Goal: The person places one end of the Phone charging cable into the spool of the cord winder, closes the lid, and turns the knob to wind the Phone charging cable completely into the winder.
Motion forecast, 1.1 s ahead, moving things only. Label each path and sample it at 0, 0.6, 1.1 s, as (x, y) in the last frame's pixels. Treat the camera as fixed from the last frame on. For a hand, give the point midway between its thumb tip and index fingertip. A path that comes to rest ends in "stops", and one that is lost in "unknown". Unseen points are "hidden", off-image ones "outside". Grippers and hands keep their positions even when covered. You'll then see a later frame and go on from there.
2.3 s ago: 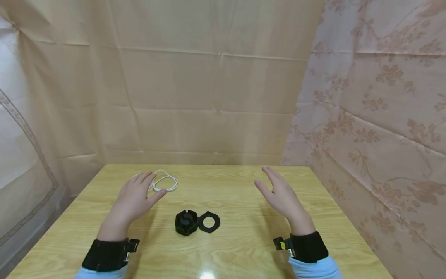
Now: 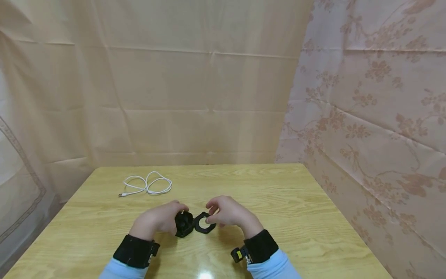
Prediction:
black cord winder with hinged lid: (189, 223) (191, 220) (192, 213)
right hand: (206, 216) (210, 210) (217, 202)

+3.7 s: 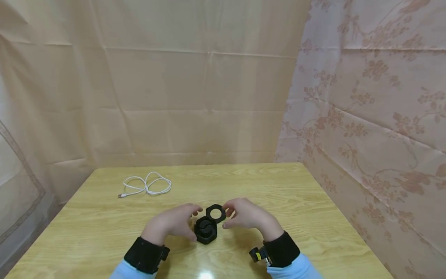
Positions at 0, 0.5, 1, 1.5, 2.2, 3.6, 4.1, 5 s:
black cord winder with hinged lid: (208, 226) (207, 226) (208, 227) (215, 226) (221, 227) stops
left hand: (201, 225) (203, 229) (204, 231) (211, 233) (218, 233) (213, 231) (211, 233) (208, 228)
right hand: (223, 218) (216, 221) (218, 221) (230, 216) (236, 211) (222, 226) (223, 228) (224, 219)

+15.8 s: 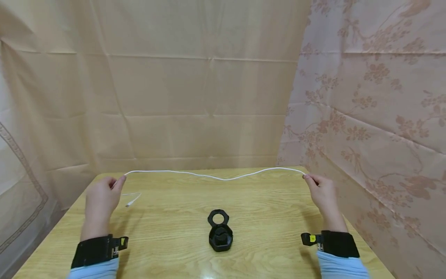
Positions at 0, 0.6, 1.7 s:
white phone charging cable: (211, 177) (197, 204) (205, 194)
left hand: (123, 184) (144, 193) (197, 188)
right hand: (305, 175) (269, 183) (224, 200)

